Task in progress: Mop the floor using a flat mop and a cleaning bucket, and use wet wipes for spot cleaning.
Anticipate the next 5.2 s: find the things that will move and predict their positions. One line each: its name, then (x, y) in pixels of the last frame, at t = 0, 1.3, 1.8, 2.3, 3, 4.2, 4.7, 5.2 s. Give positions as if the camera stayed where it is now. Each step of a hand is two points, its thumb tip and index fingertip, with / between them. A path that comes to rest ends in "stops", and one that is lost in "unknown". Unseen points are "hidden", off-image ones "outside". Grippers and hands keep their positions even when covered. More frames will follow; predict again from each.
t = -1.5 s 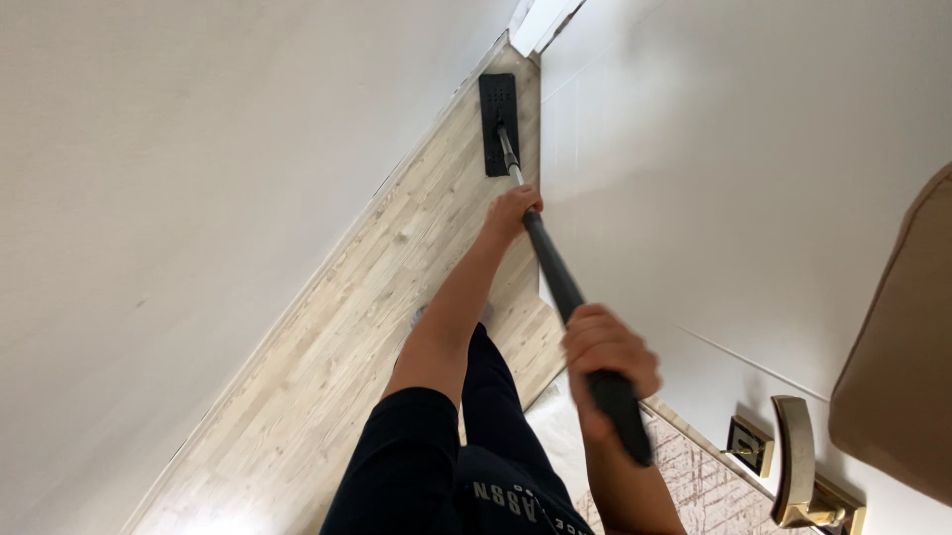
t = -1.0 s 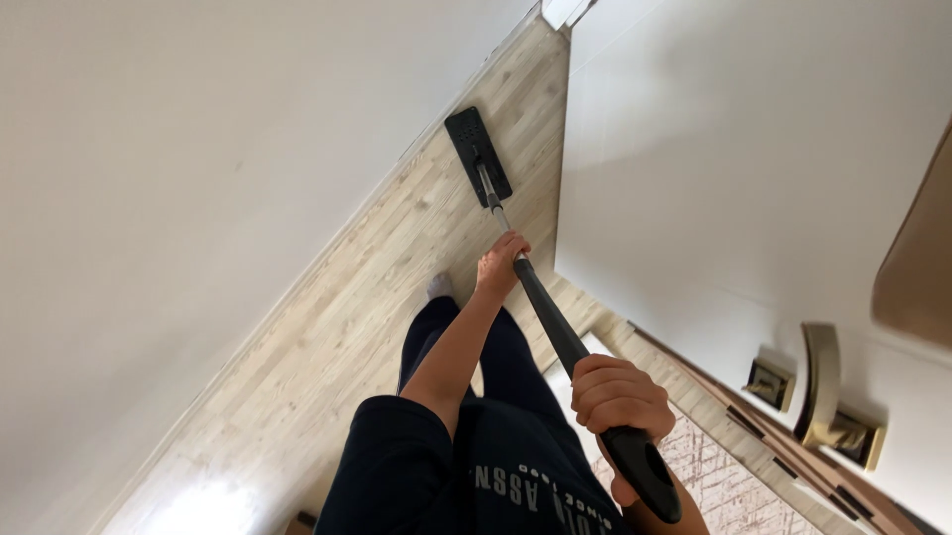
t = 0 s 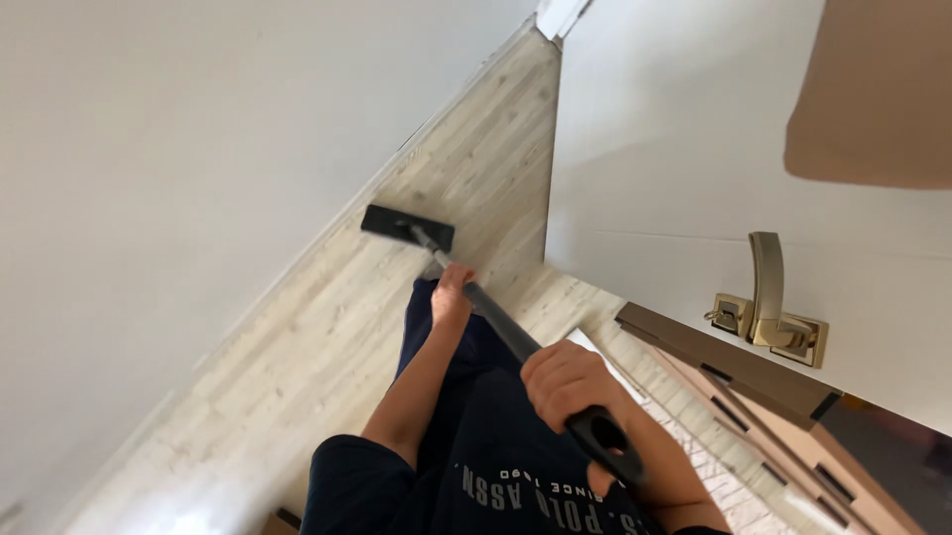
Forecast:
black flat mop: (472, 291) (570, 90) (520, 156) (449, 287) (391, 378) (450, 329) (423, 272) (430, 244)
white door with brass handle: (714, 171) (714, 171) (714, 171) (714, 171) (714, 171) (524, 167) (506, 139) (486, 145)
left hand: (468, 280)/(471, 272) (575, 126)/(564, 119) (532, 173)/(518, 170) (469, 271)/(456, 270) (425, 342)/(417, 336) (455, 314)/(457, 306) (440, 270)/(422, 255) (447, 243)/(433, 224)
right hand: (611, 488)/(568, 423) (569, 142)/(593, 143) (514, 224)/(528, 234) (441, 420)/(456, 440) outside/(427, 518) (567, 311)/(572, 294) (482, 235)/(449, 212) (596, 266)/(603, 243)

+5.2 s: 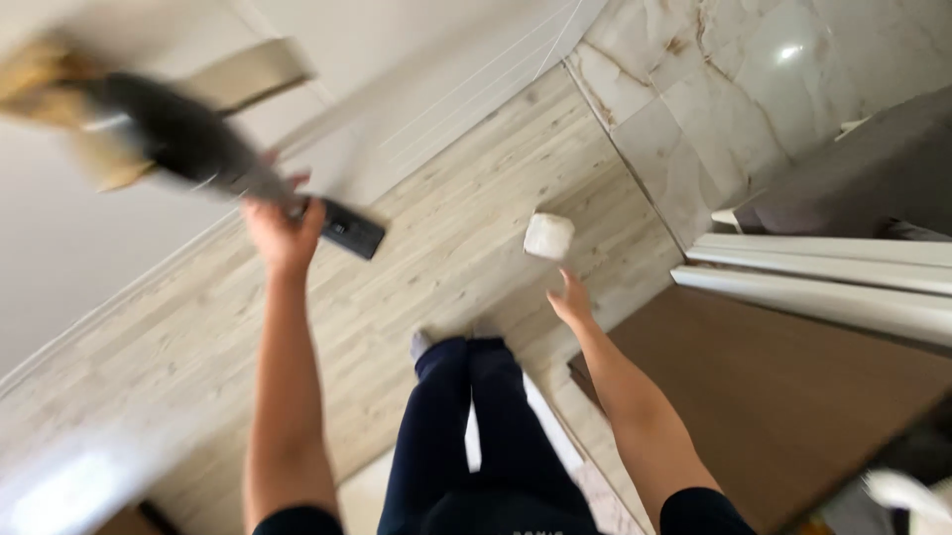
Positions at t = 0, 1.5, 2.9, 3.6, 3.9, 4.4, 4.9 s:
black flat mop: (286, 198) (443, 174) outside outside outside outside outside
white door with brass handle: (387, 82) (368, 88) (202, 213) stops
left hand: (313, 202)/(296, 172) (406, 188)/(402, 175) (85, 431)/(85, 426) outside outside outside outside
right hand: (545, 286)/(559, 260) (441, 173)/(450, 160) outside outside outside outside outside

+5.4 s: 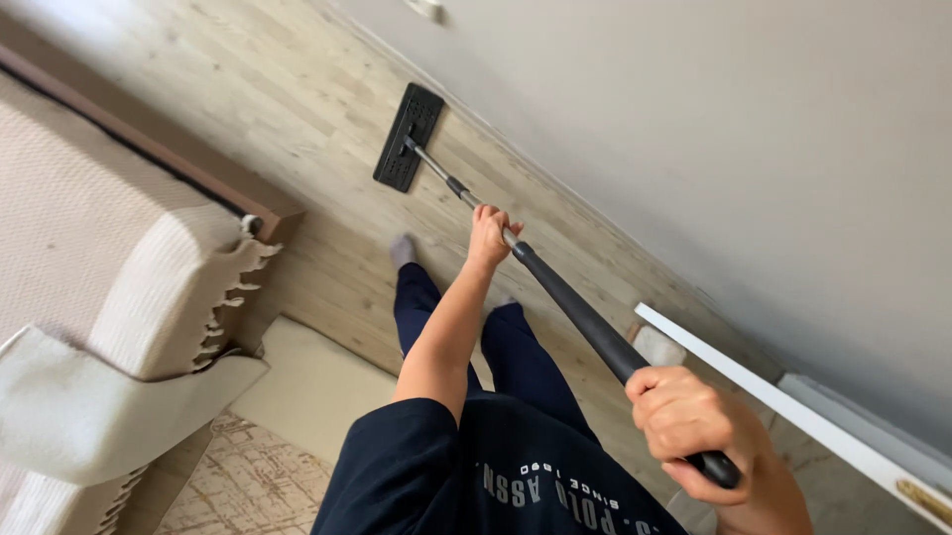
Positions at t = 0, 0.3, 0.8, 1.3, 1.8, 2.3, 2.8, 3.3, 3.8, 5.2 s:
black flat mop: (522, 251) (638, 355) (568, 411) (377, 431) (482, 418) (674, 454) (557, 476) (572, 532) (747, 493) outside
left hand: (522, 225)/(505, 227) (613, 323)/(599, 319) (555, 371)/(551, 363) (406, 364)/(394, 364) (462, 336)/(457, 344) (649, 385)/(640, 384) (536, 407)/(534, 404) (539, 433)/(531, 439) (687, 397)/(680, 399) (698, 515)/(694, 520)
right hand: (682, 466)/(684, 457) outside outside outside outside outside outside outside outside outside

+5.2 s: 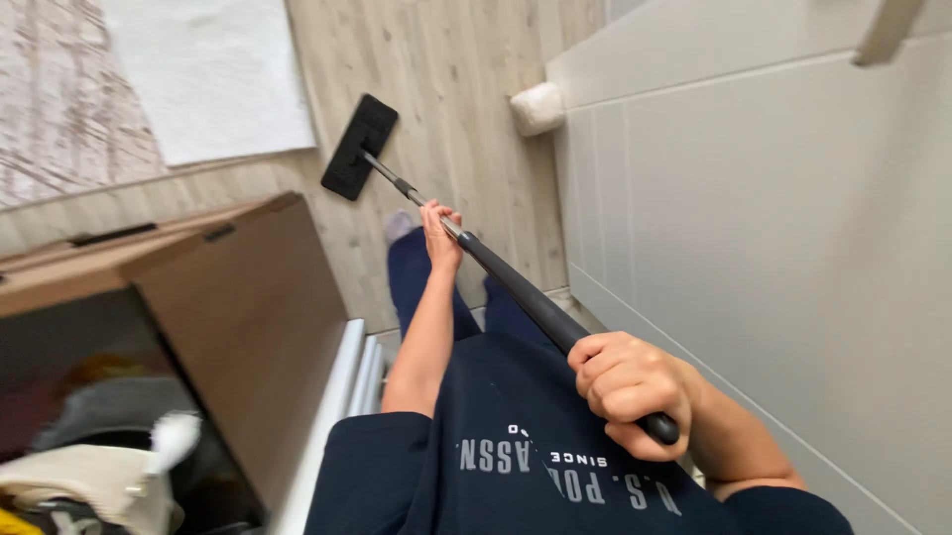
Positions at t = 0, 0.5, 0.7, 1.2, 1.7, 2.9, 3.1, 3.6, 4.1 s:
black flat mop: (467, 241) (614, 312) (639, 345) (558, 393) (496, 443) (637, 441) (633, 451) (597, 467) (570, 463)
left hand: (457, 218)/(450, 209) (577, 269)/(570, 262) (603, 297)/(597, 290) (535, 337)/(538, 334) (480, 369)/(479, 366) (609, 380)/(615, 373) (608, 402)/(614, 394) (590, 419)/(584, 415) (564, 420)/(563, 414)
right hand: (618, 426)/(637, 422) outside/(820, 523) outside outside outside outside outside outside outside

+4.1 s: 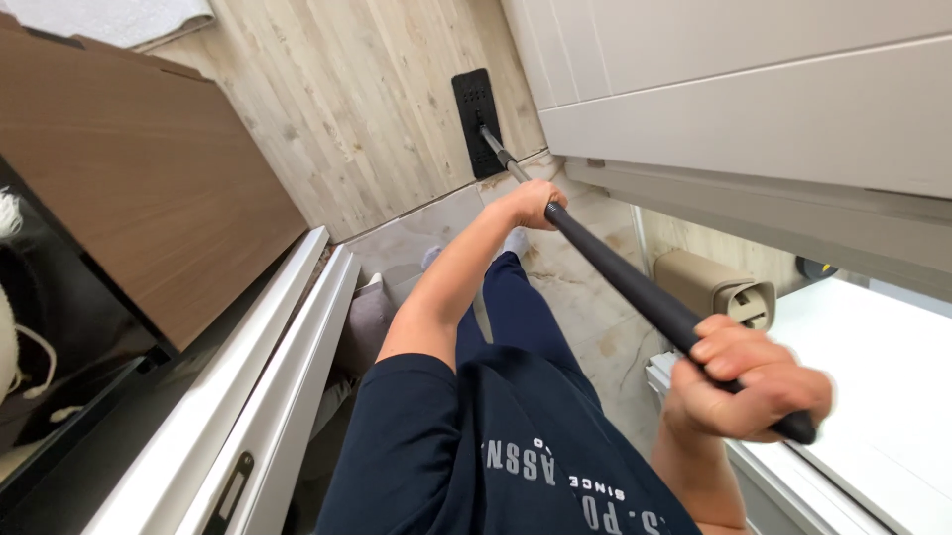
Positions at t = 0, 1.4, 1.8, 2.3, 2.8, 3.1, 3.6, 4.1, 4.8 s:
black flat mop: (555, 214) (465, 275) (410, 280) (462, 246) (623, 181) (638, 177) (543, 136) (567, 235) (485, 206)
left hand: (555, 222)/(552, 215) (503, 252)/(478, 249) (440, 261)/(419, 257) (449, 251)/(455, 239) (584, 179)/(589, 171) (598, 178)/(603, 165) (510, 136)/(517, 136) (542, 235)/(550, 229) (468, 194)/(451, 195)
right hand: (787, 380)/(765, 368) (591, 502)/(639, 452) (538, 465)/(578, 427) (653, 346)/(644, 343) (884, 259)/(873, 280) (915, 283)/(903, 298) (664, 279)/(694, 288) (717, 396)/(737, 414) (676, 354)/(680, 343)

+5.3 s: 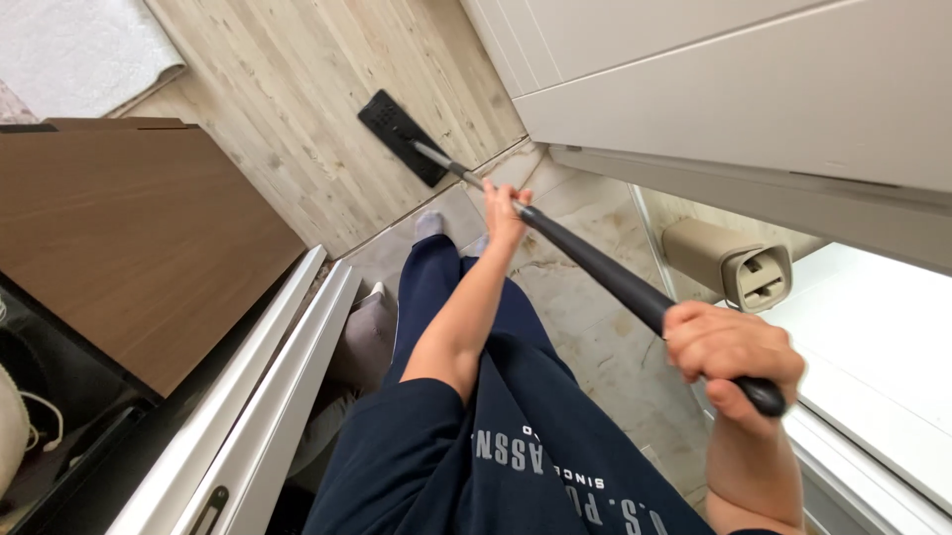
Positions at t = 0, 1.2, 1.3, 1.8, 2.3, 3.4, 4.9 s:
black flat mop: (528, 214) (516, 243) (517, 239) (380, 277) (180, 339) (158, 324) (158, 324)
yellow wet wipes pack: hidden hidden hidden outside outside outside (216, 295)
left hand: (531, 191)/(514, 195) (505, 231)/(511, 224) (506, 227)/(512, 221) (385, 241)/(383, 234) (209, 306)/(202, 288) outside (242, 319)/(237, 291)
right hand: (712, 386)/(702, 381) (650, 434)/(657, 429) (678, 461)/(676, 441) outside outside outside (267, 248)/(256, 231)

